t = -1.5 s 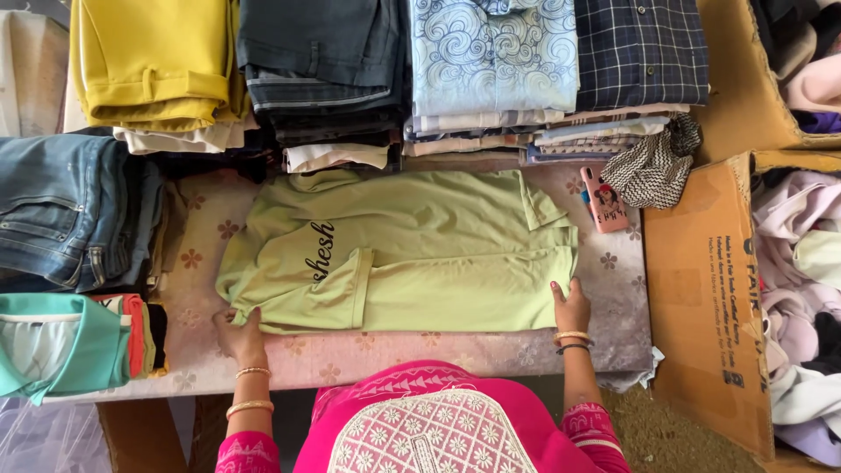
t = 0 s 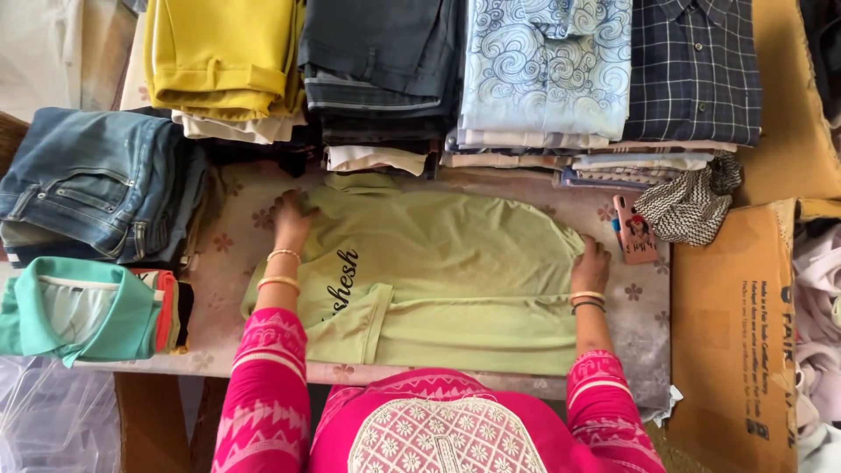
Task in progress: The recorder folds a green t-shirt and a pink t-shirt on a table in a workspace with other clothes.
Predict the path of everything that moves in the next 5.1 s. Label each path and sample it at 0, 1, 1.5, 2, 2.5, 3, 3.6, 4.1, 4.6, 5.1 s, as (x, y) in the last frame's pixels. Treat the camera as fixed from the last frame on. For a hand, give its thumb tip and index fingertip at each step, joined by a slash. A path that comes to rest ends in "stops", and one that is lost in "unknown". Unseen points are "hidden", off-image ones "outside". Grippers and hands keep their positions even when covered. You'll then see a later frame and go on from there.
light green polo t-shirt: (420, 276) (424, 300) (419, 314) (421, 318) (427, 313) (429, 310) (428, 268) (423, 275) (423, 267) (423, 262)
left hand: (317, 211)/(293, 189) (347, 226)/(340, 211) (318, 378)/(322, 368) (296, 272)/(283, 279) (293, 253)/(282, 249) (287, 261)/(276, 242) (270, 224)/(261, 209) (285, 241)/(265, 212) (340, 306)/(329, 285) (338, 311)/(336, 297)
right hand: (579, 253)/(586, 234) (599, 296)/(593, 290) (592, 333)/(586, 328) (573, 298)/(588, 281) (576, 295)/(588, 286) (573, 295)/(590, 286) (588, 252)/(608, 242) (594, 269)/(614, 255) (518, 298)/(526, 280) (394, 287)/(383, 279)

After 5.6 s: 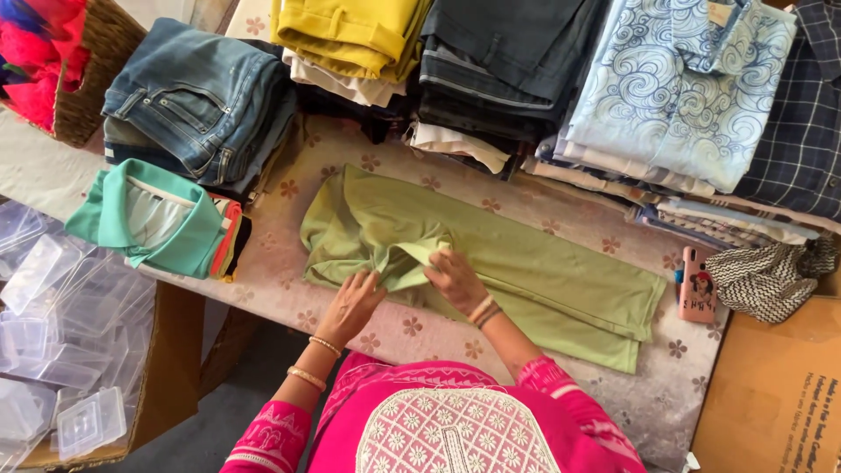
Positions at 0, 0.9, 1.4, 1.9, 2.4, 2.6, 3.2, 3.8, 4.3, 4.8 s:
light green polo t-shirt: (480, 263) (478, 267) (496, 272) (490, 270) (497, 273) (493, 272) (480, 272) (482, 272) (476, 272) (473, 267)
left hand: (372, 298)/(379, 290) (357, 250)/(377, 236) (368, 241)/(367, 215) (369, 225)/(367, 218) (388, 231)/(388, 217) (430, 258)/(419, 224) (397, 216)/(377, 182) (398, 212)/(379, 180) (398, 212)/(383, 180) (461, 269)/(457, 230)
right hand: (431, 278)/(428, 272) (408, 306)/(408, 298) (466, 241)/(466, 238) (453, 270)/(451, 249) (447, 255)/(450, 237) (435, 258)/(439, 226) (511, 268)/(531, 241) (577, 292)/(607, 275) (633, 323)/(672, 325) (632, 310)/(645, 308)

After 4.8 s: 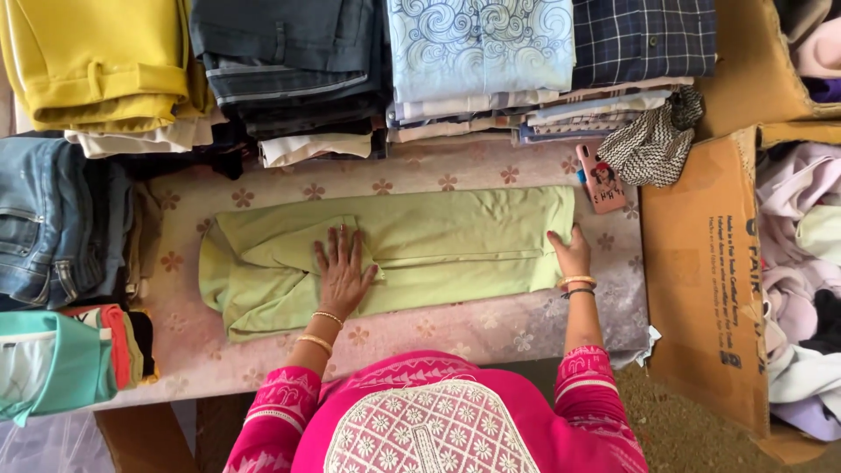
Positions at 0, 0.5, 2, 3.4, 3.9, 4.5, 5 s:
light green polo t-shirt: (389, 256) (368, 258) (362, 259) stops
left hand: (376, 264)/(355, 229) (376, 265)/(356, 230) (372, 263)/(353, 228) (324, 270)/(318, 254) (361, 289)/(344, 258) (366, 296)/(347, 262) (373, 335)/(366, 295)
right hand: (548, 231)/(559, 224) (463, 242)/(473, 227) (458, 252)/(465, 240) (385, 288)/(380, 265) (385, 291)/(384, 255) (398, 283)/(395, 247) (429, 269)/(399, 267)

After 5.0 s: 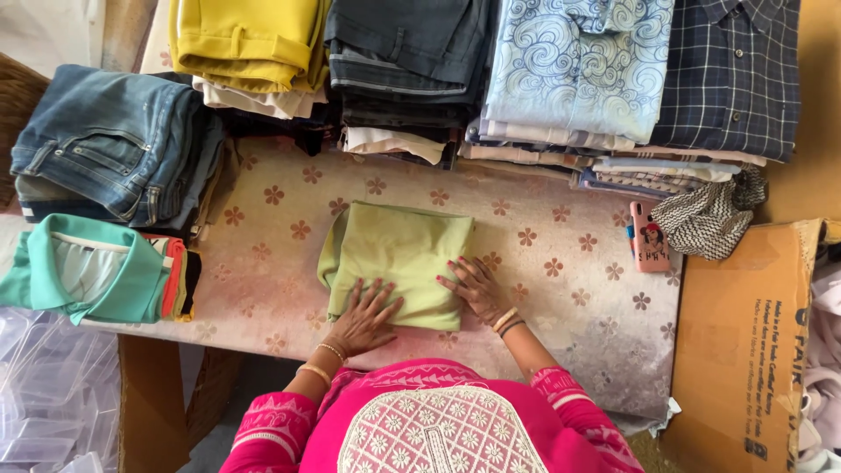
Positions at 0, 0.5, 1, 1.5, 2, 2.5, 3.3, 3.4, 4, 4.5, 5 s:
light green polo t-shirt: (399, 263) (398, 266) (442, 280) (434, 260) stops
left hand: (397, 334)/(401, 294) (389, 323)/(393, 292) (389, 287)/(392, 263) (387, 308)/(374, 288) (390, 290)/(392, 296) (401, 269)/(395, 277) (410, 291)/(395, 269) (404, 295)/(399, 277) (407, 310)/(420, 295) (407, 320)/(407, 310) (401, 306)/(400, 298)
right hand: (464, 285)/(438, 275) (453, 281)/(435, 269) (452, 209)/(451, 195) (477, 295)/(484, 288) (461, 313)/(473, 293) (458, 313)/(468, 291) (453, 312)/(464, 288) (455, 313)/(466, 288) (470, 327)/(462, 306) (475, 330)/(477, 323) (462, 331)/(466, 320)

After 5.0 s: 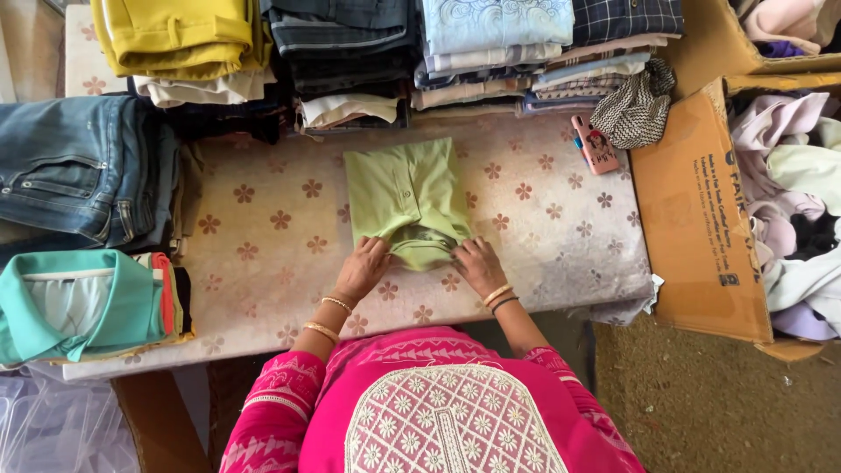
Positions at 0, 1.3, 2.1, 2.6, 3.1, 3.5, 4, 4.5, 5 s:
light green polo t-shirt: (407, 201) (404, 201) (402, 208) (402, 208) (407, 223) (404, 250) (397, 230) stops
left hand: (389, 259)/(386, 251) (404, 267)/(394, 234) (359, 214)/(343, 213) (372, 207)/(368, 208) (370, 223)/(360, 211) (342, 213)/(346, 222) (362, 231)/(340, 214) (397, 227)/(371, 197) (403, 246)/(386, 210)
right hand: (452, 266)/(453, 253) (430, 249)/(434, 220) (438, 203)/(457, 183) (440, 189)/(446, 179) (452, 225)/(449, 199) (459, 222)/(460, 219) (428, 221)/(442, 194) (400, 250)/(413, 213) (399, 261)/(408, 222)

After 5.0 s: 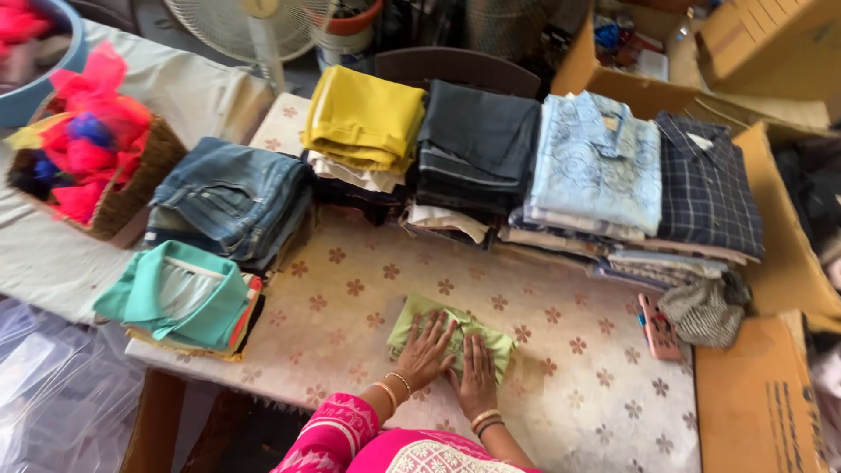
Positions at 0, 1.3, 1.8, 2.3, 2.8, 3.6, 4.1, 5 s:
light green polo t-shirt: (453, 335) (453, 347) (453, 347) (463, 349) (436, 346) (368, 268) (357, 254) (357, 254)
left hand: (455, 356)/(453, 317) (371, 397)/(362, 377) (346, 362)/(343, 356) (428, 336)/(412, 330) (403, 341)/(400, 327) (333, 273)/(318, 261) (328, 302)/(306, 282) (304, 301)/(302, 290)
right hand: (446, 367)/(468, 336) (536, 465)/(539, 443) (514, 367)/(523, 352) (496, 358)/(501, 351) (461, 361)/(479, 342) (417, 303)/(427, 278) (458, 324)/(464, 305) (460, 319)/(464, 301)

